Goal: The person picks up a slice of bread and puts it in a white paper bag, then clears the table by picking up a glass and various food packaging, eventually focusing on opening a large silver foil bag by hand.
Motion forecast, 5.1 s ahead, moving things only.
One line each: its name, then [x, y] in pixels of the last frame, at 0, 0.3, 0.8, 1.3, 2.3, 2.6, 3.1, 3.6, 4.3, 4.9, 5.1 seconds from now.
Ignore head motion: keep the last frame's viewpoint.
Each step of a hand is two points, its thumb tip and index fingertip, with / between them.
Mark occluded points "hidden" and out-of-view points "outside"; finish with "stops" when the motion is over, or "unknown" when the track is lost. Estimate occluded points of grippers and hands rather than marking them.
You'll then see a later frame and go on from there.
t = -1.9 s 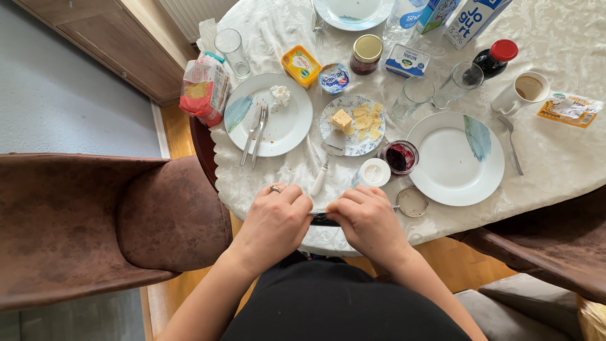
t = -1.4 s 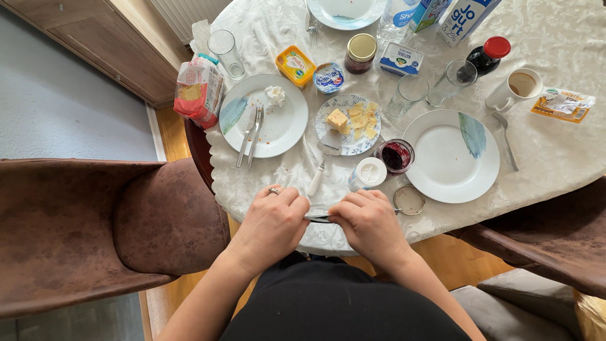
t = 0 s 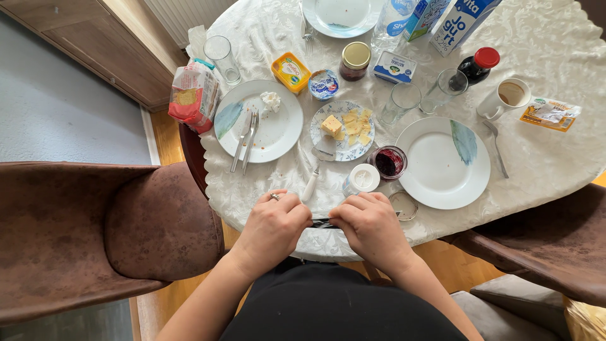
silver foil bag: [323, 224] [324, 219] [313, 223] [303, 211] [276, 202] [277, 203] [276, 205] [269, 197] [270, 195] [276, 192] [276, 191]
left hand: [312, 217]/[302, 218] [308, 216]/[298, 217] [307, 214]/[298, 221] [289, 207]/[278, 207] [275, 194]/[266, 197] [272, 196]/[265, 197] [272, 194]/[266, 196] [268, 197]/[267, 193] [252, 184]/[251, 185] [238, 179]/[238, 176] [236, 181]/[237, 177]
right hand: [332, 216]/[333, 219] [341, 214]/[341, 215] [319, 217]/[320, 219] [324, 208]/[327, 207] [277, 201]/[282, 188] [285, 195]/[288, 198] [283, 198]/[285, 197] [281, 195]/[284, 196] [291, 188]/[295, 191] [322, 188]/[325, 189] [323, 185]/[326, 188]

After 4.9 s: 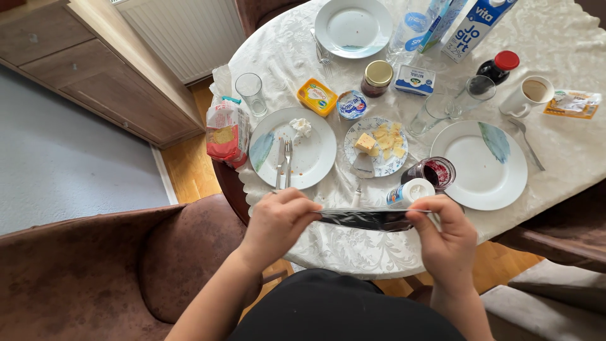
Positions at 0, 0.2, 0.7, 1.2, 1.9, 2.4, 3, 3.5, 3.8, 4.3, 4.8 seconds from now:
silver foil bag: [363, 220] [364, 219] [366, 219] [375, 220] [375, 208] [360, 198] [344, 190] [341, 173] [343, 165] [331, 161] [283, 166]
bag of sliced bread: [227, 131] [227, 131] [227, 131] [227, 131] [227, 131] [227, 131] [227, 131] [227, 131] [228, 123] [220, 129] [210, 171]
left hand: [318, 212]/[318, 208] [318, 214]/[319, 210] [311, 215]/[312, 208] [313, 216]/[314, 213] [347, 250]/[344, 232] [341, 241]/[340, 234] [321, 226]/[319, 219] [280, 172]/[276, 159] [252, 131]/[205, 116] [230, 138]/[192, 123] [250, 180]/[241, 158]
right hand: [411, 209]/[414, 210] [413, 207]/[416, 209] [427, 208]/[430, 209] [448, 210]/[445, 207] [446, 180]/[440, 182] [377, 221]/[389, 200] [353, 202]/[364, 194] [354, 200]/[354, 193] [351, 193]/[356, 183] [339, 188]/[342, 182] [303, 185]/[306, 185]

